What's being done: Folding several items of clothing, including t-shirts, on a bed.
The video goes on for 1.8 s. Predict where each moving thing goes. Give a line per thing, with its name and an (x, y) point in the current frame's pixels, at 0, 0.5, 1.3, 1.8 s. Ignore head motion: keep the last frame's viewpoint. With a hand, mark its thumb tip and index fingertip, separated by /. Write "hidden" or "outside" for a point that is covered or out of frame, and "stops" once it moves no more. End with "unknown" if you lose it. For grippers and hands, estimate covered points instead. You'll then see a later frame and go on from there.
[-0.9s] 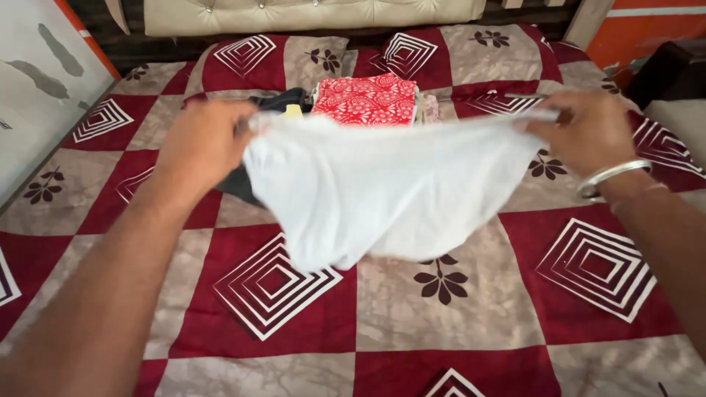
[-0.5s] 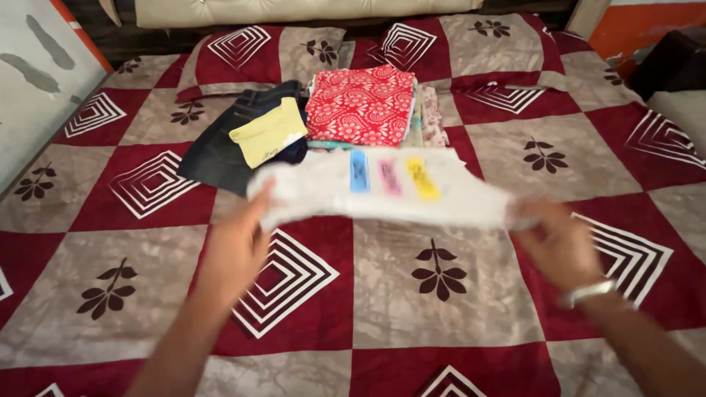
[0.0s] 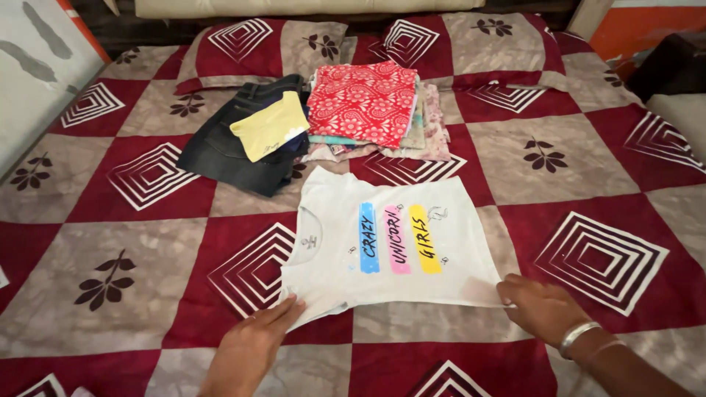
white printed t-shirt: (392, 243) (391, 272) stops
left hand: (274, 332)/(301, 302) (290, 376)/(299, 367) (289, 315)/(276, 320) (308, 346)/(294, 340)
right hand: (508, 309)/(506, 297) (516, 331)/(508, 329) (494, 315)/(510, 315) (495, 315)/(514, 315)

